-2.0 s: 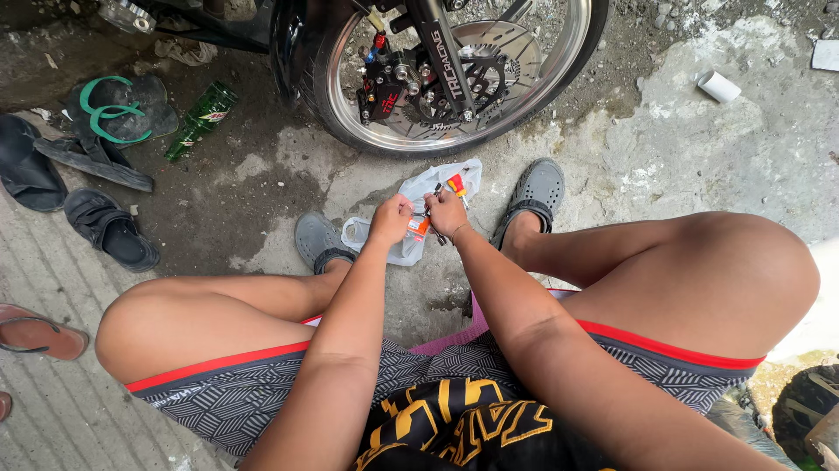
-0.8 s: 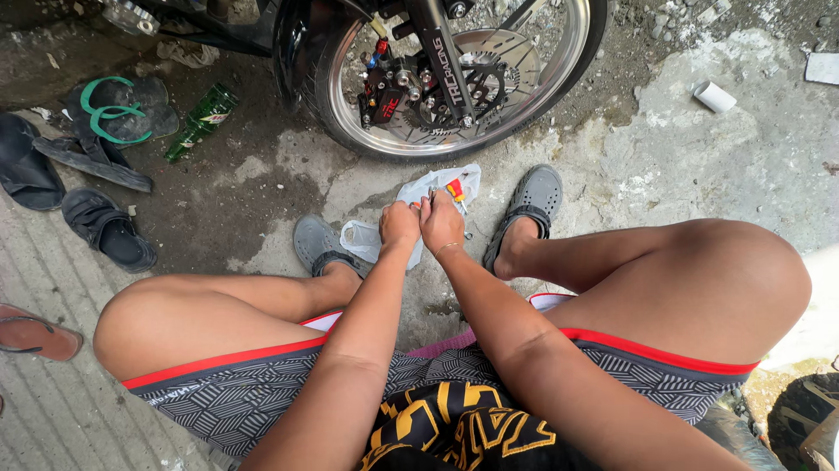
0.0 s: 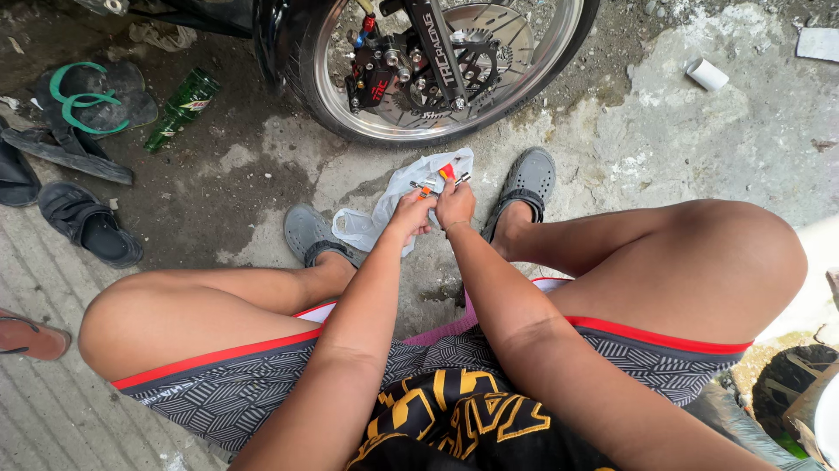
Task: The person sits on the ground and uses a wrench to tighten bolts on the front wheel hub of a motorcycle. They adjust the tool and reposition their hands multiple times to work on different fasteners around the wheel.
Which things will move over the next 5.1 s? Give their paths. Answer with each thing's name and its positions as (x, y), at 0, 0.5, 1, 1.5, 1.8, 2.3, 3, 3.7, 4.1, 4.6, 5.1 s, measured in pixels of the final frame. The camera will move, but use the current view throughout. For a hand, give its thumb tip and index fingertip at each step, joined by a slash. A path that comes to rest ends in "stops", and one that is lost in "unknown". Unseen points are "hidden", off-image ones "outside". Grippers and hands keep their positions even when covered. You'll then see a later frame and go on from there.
Y-shaped metal socket wrench: (443, 190) (442, 184) (431, 201) (414, 168) (378, 148) (319, 7) outside outside outside outside outside
small orange and white box: (426, 194) hidden hidden hidden (364, 181) stops
white plastic bag: (401, 200) (401, 200) (403, 214) (396, 205) (379, 213) stops
left hand: (436, 206)/(433, 205) (435, 193)/(432, 203) (406, 175)/(402, 194) (384, 180)/(385, 179) (347, 125)/(357, 129) (325, 4)/outside outside outside outside outside outside
right hand: (451, 182)/(454, 196) (445, 175)/(448, 181) (427, 177)/(421, 183) (413, 177)/(409, 177) (383, 108)/(355, 114) (284, 55)/(273, 63) outside/(347, 13) outside outside outside outside

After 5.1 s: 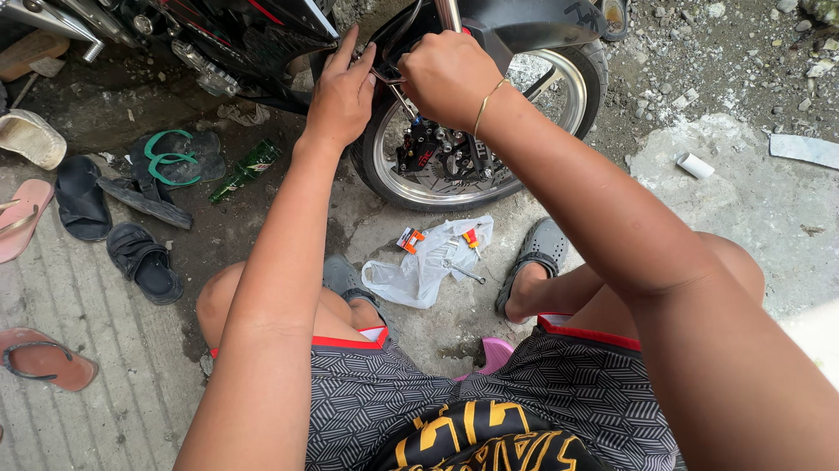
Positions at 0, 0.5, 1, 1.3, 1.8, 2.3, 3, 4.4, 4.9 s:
Y-shaped metal socket wrench: (391, 82) (388, 84) (391, 86) (384, 86) (385, 86) (388, 93) (409, 98) (396, 90) (392, 90)
left hand: (371, 77)/(374, 45) (374, 85)/(371, 60) (376, 88)/(372, 63) (371, 91)/(367, 66) (370, 89)/(366, 59) (378, 103)/(372, 84) (373, 107)/(394, 102) (362, 73)/(365, 62) (362, 65)/(356, 68)
right hand: (407, 86)/(419, 82) (426, 73)/(428, 69) (437, 75)/(426, 59) (421, 64)/(420, 56) (416, 69)/(411, 58) (420, 69)/(421, 60) (409, 51)/(415, 52) (406, 88)/(418, 84) (399, 86)/(416, 79)

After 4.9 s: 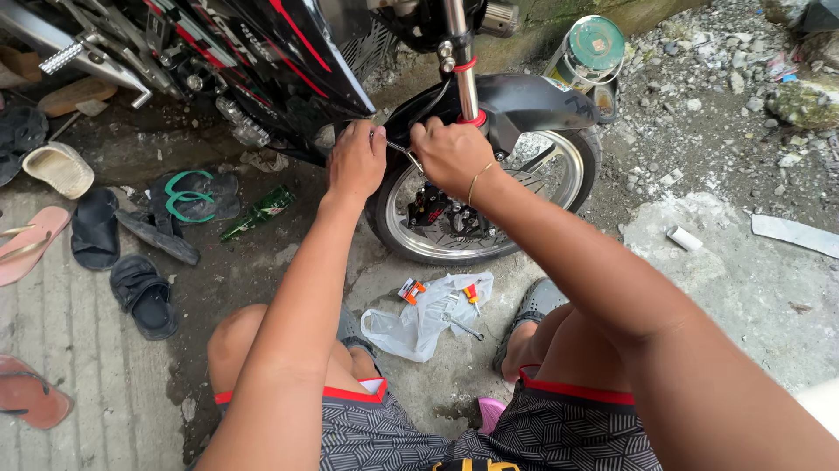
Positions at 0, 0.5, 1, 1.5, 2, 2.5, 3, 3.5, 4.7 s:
left hand: (382, 128)/(376, 130) (405, 149)/(378, 153) (408, 154)/(376, 168) (407, 155)/(379, 165) (384, 125)/(371, 148) (405, 135)/(409, 136) (410, 128)/(412, 103) (415, 144)/(414, 105) (393, 128)/(386, 123)
right hand: (414, 147)/(429, 143) (418, 147)/(440, 121) (414, 153)/(428, 103) (414, 156)/(425, 95) (430, 157)/(428, 141) (415, 149)/(420, 141) (440, 143)/(431, 142) (421, 132)/(419, 133) (422, 130)/(426, 134)

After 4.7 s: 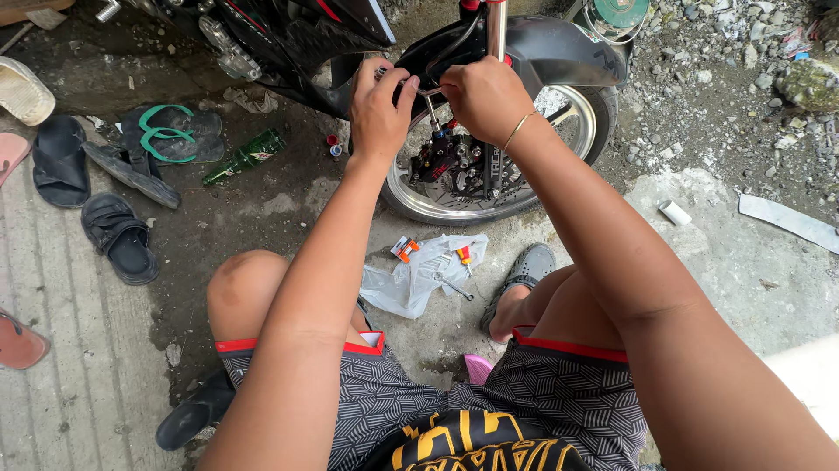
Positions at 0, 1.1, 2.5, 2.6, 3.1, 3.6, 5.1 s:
Y-shaped metal socket wrench: (427, 93) (420, 96) (424, 96) (423, 98) (420, 102) (426, 214) hidden
left hand: (414, 80)/(405, 73) (414, 80)/(408, 56) (419, 91)/(404, 60) (415, 100)/(399, 71) (415, 100)/(396, 84) (432, 205)/(394, 204) (441, 143)/(434, 135)
right hand: (448, 86)/(451, 91) (425, 105)/(438, 104) (439, 90)/(459, 89) (441, 88)/(457, 84) (437, 98)/(449, 91) (461, 172)/(477, 198) (463, 304)/(465, 300)

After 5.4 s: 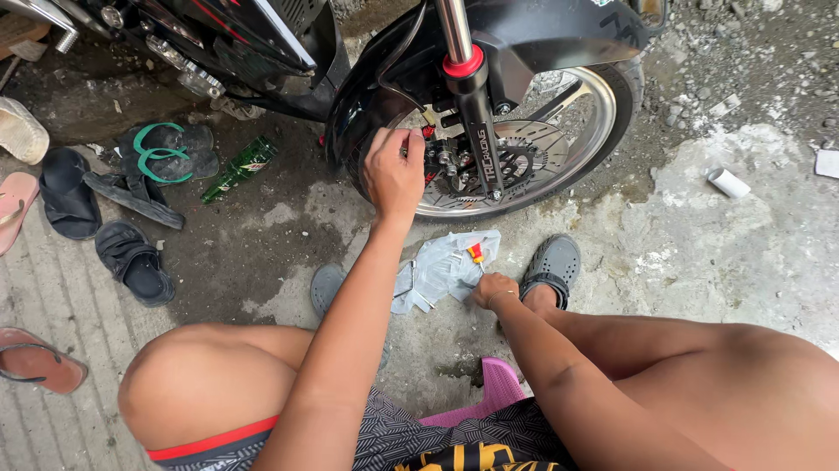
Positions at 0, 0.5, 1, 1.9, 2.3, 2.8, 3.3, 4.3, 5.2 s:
small silver combination wrench: (471, 285) (477, 265) (409, 195) (386, 182) (389, 189) (391, 162) (387, 139) (398, 128) (401, 125)
left hand: (416, 132)/(413, 137) (390, 175)/(389, 175) (408, 191)/(412, 207) (385, 147)/(391, 157) (380, 145)/(385, 158) (380, 145)/(386, 158) (378, 136)/(380, 149) (405, 142)/(398, 142) (387, 141)/(391, 132)
right hand: (479, 290)/(488, 288) (477, 262)/(494, 273) (426, 183)/(420, 169) (419, 214)/(410, 212) (423, 212)/(414, 210) (421, 179)/(412, 181) (419, 169)/(409, 115) (438, 147)/(413, 119) (436, 154)/(415, 104)

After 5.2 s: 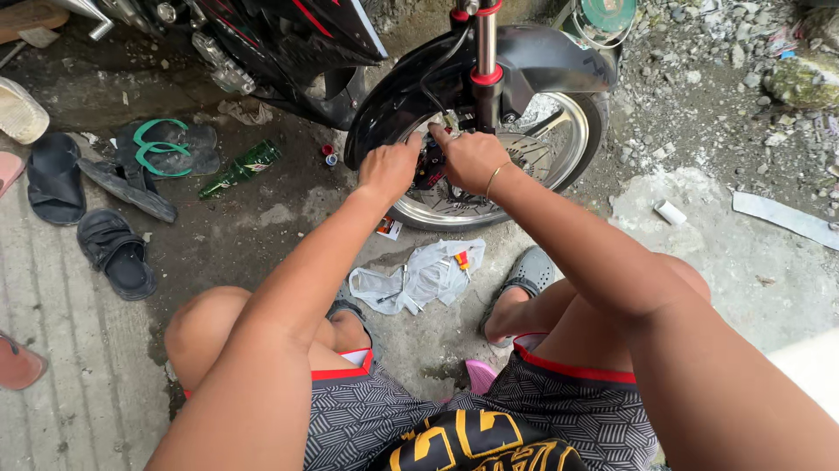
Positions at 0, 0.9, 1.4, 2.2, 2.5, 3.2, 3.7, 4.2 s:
Y-shaped metal socket wrench: (401, 290) (401, 290) (401, 290) (474, 187) (458, 152) stops
right hand: (450, 164)/(435, 122) (433, 302)/(441, 299) (421, 306)/(421, 304) (491, 205)/(495, 204) (468, 161)/(475, 162) (472, 166)/(474, 165) (467, 164)/(472, 161) (467, 169)/(476, 172)

